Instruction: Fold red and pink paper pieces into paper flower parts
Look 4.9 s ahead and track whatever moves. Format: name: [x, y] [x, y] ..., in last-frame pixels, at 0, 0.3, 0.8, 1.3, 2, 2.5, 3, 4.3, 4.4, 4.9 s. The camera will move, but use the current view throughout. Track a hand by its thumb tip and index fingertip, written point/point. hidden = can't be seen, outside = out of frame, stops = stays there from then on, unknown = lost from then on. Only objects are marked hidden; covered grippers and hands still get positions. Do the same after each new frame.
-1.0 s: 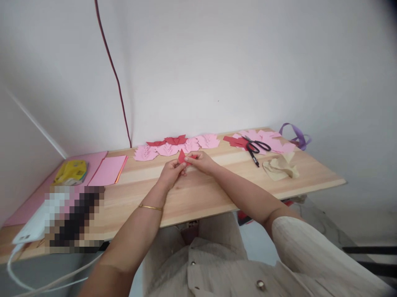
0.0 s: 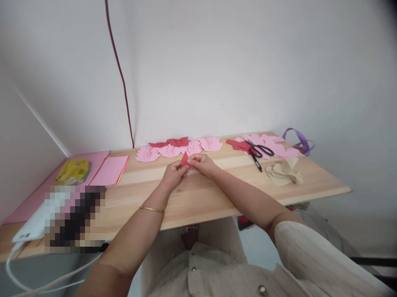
left hand: [190, 165]/[188, 168] [190, 164]/[188, 167] [188, 164]/[187, 166] [187, 163]/[184, 166] [189, 165]/[188, 165] [184, 161]/[187, 163] [185, 164]/[183, 160] [188, 167]/[187, 165] stops
right hand: [188, 161]/[189, 164] [188, 163]/[188, 163] [189, 157]/[190, 164] [196, 149]/[197, 154] [188, 161]/[188, 164] [192, 160]/[191, 159] [196, 149]/[191, 151] [191, 158]/[190, 161] [191, 161]/[189, 154] [192, 168]/[189, 167]

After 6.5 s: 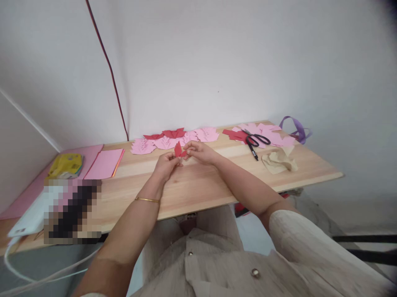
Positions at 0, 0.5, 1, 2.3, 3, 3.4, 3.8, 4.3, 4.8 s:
right hand: [186, 153]/[185, 150] [184, 157]/[184, 159] [194, 144]/[196, 146] [183, 154]/[183, 154] [181, 156]/[183, 153] [181, 156]/[181, 154] [183, 157]/[183, 155] [183, 154]/[183, 154] [181, 153]/[185, 153]

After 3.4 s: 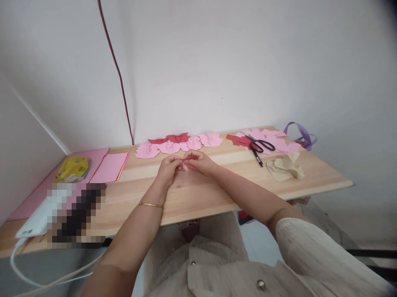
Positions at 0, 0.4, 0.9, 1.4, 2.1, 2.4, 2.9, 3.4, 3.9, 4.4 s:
small red folded paper piece: [187, 163] [187, 162] [188, 160] [189, 155] [187, 159] [188, 159] [185, 158] [185, 152] stops
right hand: [185, 162]/[185, 159] [187, 162]/[187, 160] [187, 159]/[187, 159] [185, 158]/[189, 158] [200, 143]/[201, 146] [186, 163]/[187, 162] [201, 143]/[204, 146] [185, 156]/[187, 155] [184, 159]/[188, 158] [186, 155]/[189, 158]

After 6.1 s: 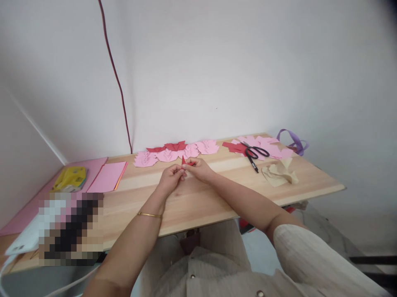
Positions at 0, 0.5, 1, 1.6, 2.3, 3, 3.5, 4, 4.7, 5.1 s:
left hand: [185, 170]/[184, 172] [187, 170]/[186, 172] [185, 169]/[184, 174] [183, 167]/[181, 169] [187, 168]/[186, 172] [185, 167]/[189, 171] [182, 166]/[179, 165] [185, 167]/[183, 167] [187, 169]/[186, 173] [184, 167]/[184, 169]
right hand: [183, 166]/[186, 168] [184, 166]/[186, 167] [193, 152]/[193, 154] [186, 160]/[184, 166] [184, 162]/[189, 166] [186, 162]/[188, 165] [187, 157]/[186, 159] [183, 165]/[184, 164] [189, 155]/[190, 158] [183, 167]/[185, 167]

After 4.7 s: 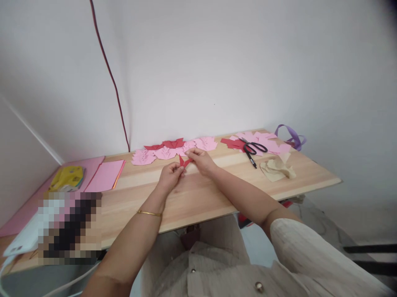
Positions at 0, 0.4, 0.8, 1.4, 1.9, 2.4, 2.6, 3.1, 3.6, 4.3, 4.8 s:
left hand: [186, 167]/[184, 170] [183, 164]/[183, 166] [182, 164]/[181, 167] [181, 164]/[179, 164] [179, 163]/[176, 167] [178, 162]/[175, 165] [179, 162]/[176, 164] [182, 165]/[179, 164] [182, 165]/[179, 163] [184, 164]/[184, 164] [185, 167]/[185, 171]
right hand: [188, 152]/[189, 155] [182, 164]/[183, 164] [199, 143]/[200, 149] [182, 163]/[187, 167] [180, 165]/[181, 170] [178, 166]/[179, 171] [181, 163]/[180, 163] [181, 164]/[180, 160] [181, 165]/[181, 165] [181, 164]/[183, 164] [181, 167]/[181, 164]

